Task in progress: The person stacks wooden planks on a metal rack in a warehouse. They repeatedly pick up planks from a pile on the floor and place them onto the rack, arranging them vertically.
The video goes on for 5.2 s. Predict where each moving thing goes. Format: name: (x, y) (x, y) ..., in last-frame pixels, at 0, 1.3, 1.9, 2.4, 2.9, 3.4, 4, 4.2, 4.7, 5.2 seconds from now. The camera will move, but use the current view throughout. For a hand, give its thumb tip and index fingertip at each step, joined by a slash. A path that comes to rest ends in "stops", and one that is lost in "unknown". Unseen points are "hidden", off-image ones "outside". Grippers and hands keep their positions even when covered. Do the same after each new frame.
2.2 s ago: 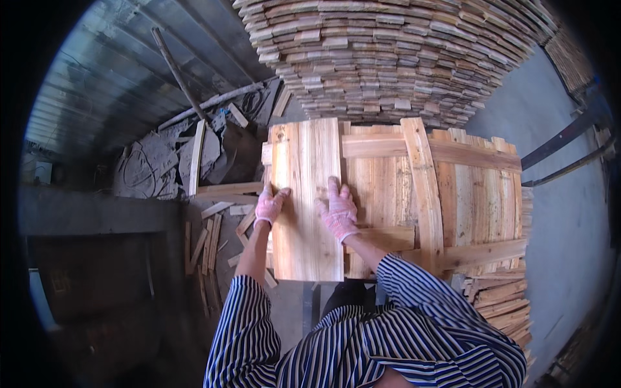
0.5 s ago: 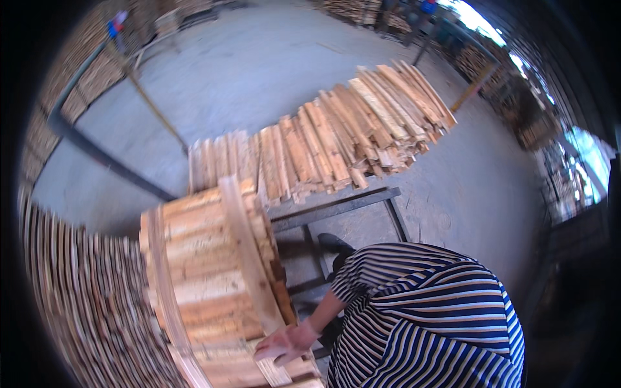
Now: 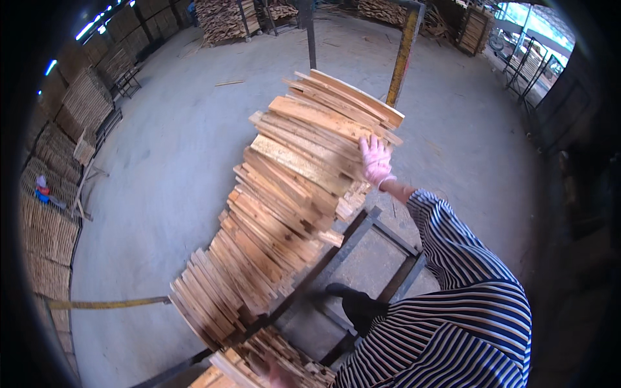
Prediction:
bundle of orange wooden planks: (325, 124) (304, 130) (328, 130) (318, 137) (306, 151) (299, 188) outside outside hidden outside
left hand: (270, 357)/(254, 354) (334, 177)/(333, 177) (334, 140)/(333, 148) (329, 146)/(331, 149) (296, 177)/(302, 178) (341, 252)/(310, 252) outside/(244, 378) outside outside outside
right hand: (359, 166)/(365, 143) (341, 156)/(345, 136) (371, 148)/(384, 147) (353, 159)/(359, 168) (305, 168)/(317, 165) (321, 217)/(315, 217) (278, 383)/(250, 357) outside outside outside

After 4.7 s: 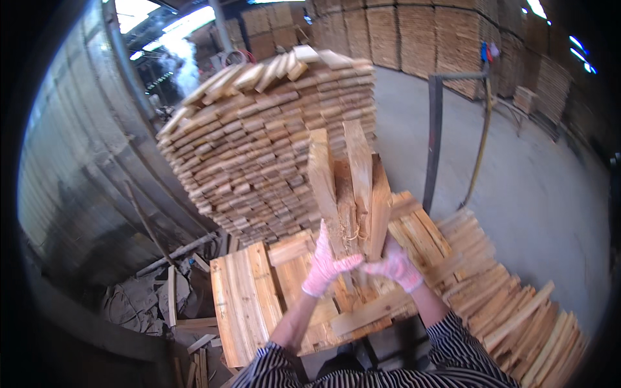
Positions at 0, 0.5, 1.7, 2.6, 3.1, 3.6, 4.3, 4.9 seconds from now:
bundle of orange wooden planks: (351, 213) (347, 220) (262, 320) (281, 273) (303, 287) (313, 285) stops
brownish wooden plank: hidden hidden (373, 263) (373, 263) (373, 263) (386, 264) (337, 280) (337, 280)
left hand: (365, 259)/(339, 217) (346, 231)/(341, 217) (242, 293)/(251, 292) (275, 276)/(282, 275) (226, 293)/(228, 303) (228, 291)/(234, 294) (373, 315)/(373, 302) (497, 355)/(495, 352)
right hand: (355, 269)/(366, 220) (354, 233)/(362, 205) (281, 290)/(299, 274) (278, 298)/(294, 279) (321, 285)/(329, 271) (368, 263)/(383, 247) (423, 322)/(441, 314) (536, 374)/(548, 371)

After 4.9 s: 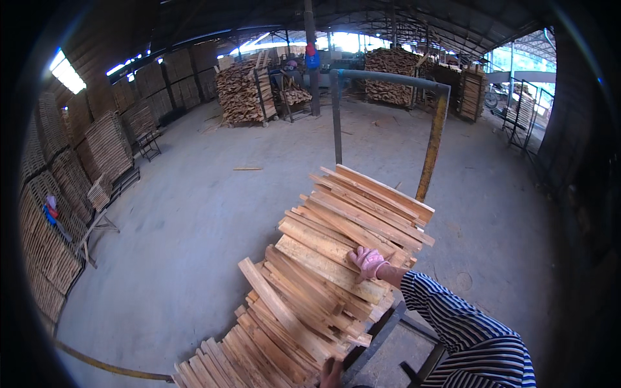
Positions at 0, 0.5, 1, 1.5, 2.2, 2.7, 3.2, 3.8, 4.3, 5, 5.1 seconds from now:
small bundle of yellowish planks: (328, 267) (327, 256) (270, 334) hidden hidden hidden hidden hidden hidden hidden hidden
thick bundle of wooden planks: hidden hidden hidden hidden hidden hidden (308, 303) (298, 286) (318, 314) (330, 375) outside
left hand: (344, 363)/(338, 357) (357, 303)/(378, 302) (273, 336)/(294, 326) unknown
right hand: (365, 275)/(360, 251) (361, 296)/(356, 270) (341, 382)/(329, 346) outside unknown

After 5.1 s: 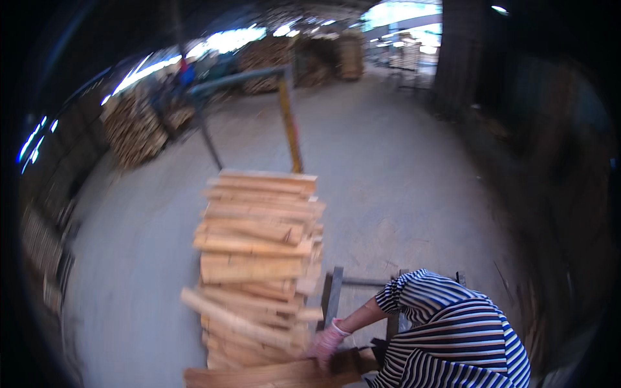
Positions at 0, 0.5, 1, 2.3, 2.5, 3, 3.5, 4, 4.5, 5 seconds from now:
thick bundle of wooden planks: (277, 374) hidden hidden hidden hidden hidden outside outside stops
long pale plank: (236, 320) (236, 320) (236, 320) (236, 320) (236, 320) (236, 320) (236, 320) (236, 320) (236, 320) (228, 302)
wide yellow plank: (252, 269) (252, 269) (252, 269) (252, 269) (252, 269) (252, 269) (252, 269) (252, 269) (251, 251) (251, 253)

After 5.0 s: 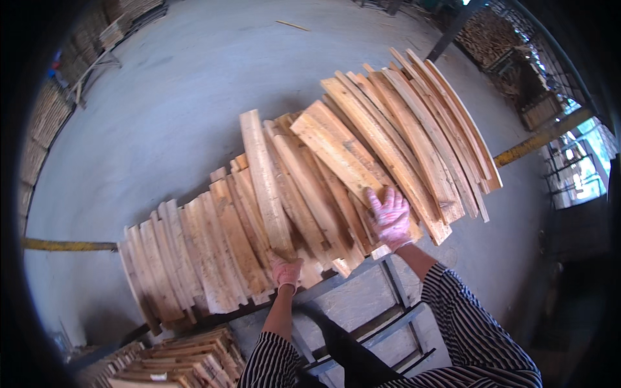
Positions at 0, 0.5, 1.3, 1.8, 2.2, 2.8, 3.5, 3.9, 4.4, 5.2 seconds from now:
long pale plank: (266, 186) (250, 298) hidden outside outside outside hidden hidden hidden hidden
wide yellow plank: (351, 167) (263, 266) outside outside outside outside outside stops
reddish tan plank: (236, 233) (236, 233) (236, 233) (236, 233) (236, 233) (236, 233) (236, 233) (240, 238) (252, 281) (175, 382)
knotty orange plank: hidden hidden hidden hidden hidden hidden (282, 233) (276, 216) (260, 273) (168, 383)
left hand: (302, 260)/(272, 252) (313, 338)/(282, 325) unknown
right hand: (369, 213)/(371, 188) (289, 290)/(278, 285) outside outside outside outside (305, 319)/(317, 291) (298, 277)/(318, 248) (287, 321)/(289, 303) outside/(191, 378)

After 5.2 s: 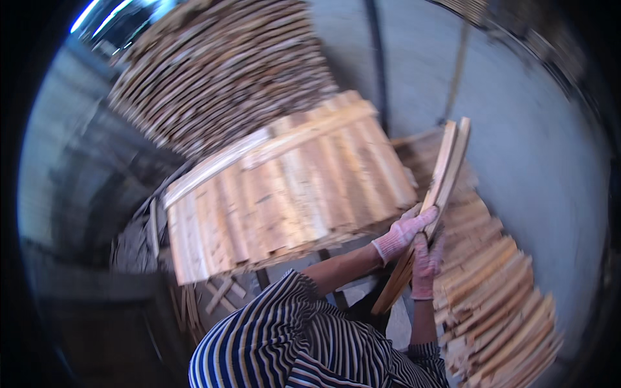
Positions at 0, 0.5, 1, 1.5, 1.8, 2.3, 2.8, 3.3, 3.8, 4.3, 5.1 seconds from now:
reddish tan plank: (427, 204) (211, 243) (222, 246) (240, 242) hidden hidden hidden hidden hidden hidden hidden
knotty orange plank: (440, 204) (332, 204) (336, 216) (345, 209) (359, 195) (359, 195) (359, 195) hidden hidden hidden hidden
bundle of brown wooden planks: hidden hidden hidden hidden (488, 295) (488, 295) (488, 295) (490, 298) (486, 294) (494, 285) (454, 297)
left hand: (434, 212)/(432, 203) (236, 262)/(228, 230) (234, 266)/(224, 238) (249, 247)/(242, 219) (296, 248)/(301, 218) (363, 266)/(378, 241) (413, 302)/(412, 289) (470, 319)/(466, 304) (473, 292)/(465, 299) (484, 274)/(477, 284) (434, 285)/(429, 297)
right hand: (417, 238)/(441, 225) (370, 227)/(368, 191) (352, 225)/(338, 198) (347, 208)/(339, 199) (352, 239)/(374, 215) (470, 366)/(473, 386) (454, 339)/(452, 354) (458, 327)/(450, 326) (462, 312)/(457, 324) (488, 310)/(477, 304) (459, 322)/(452, 308)

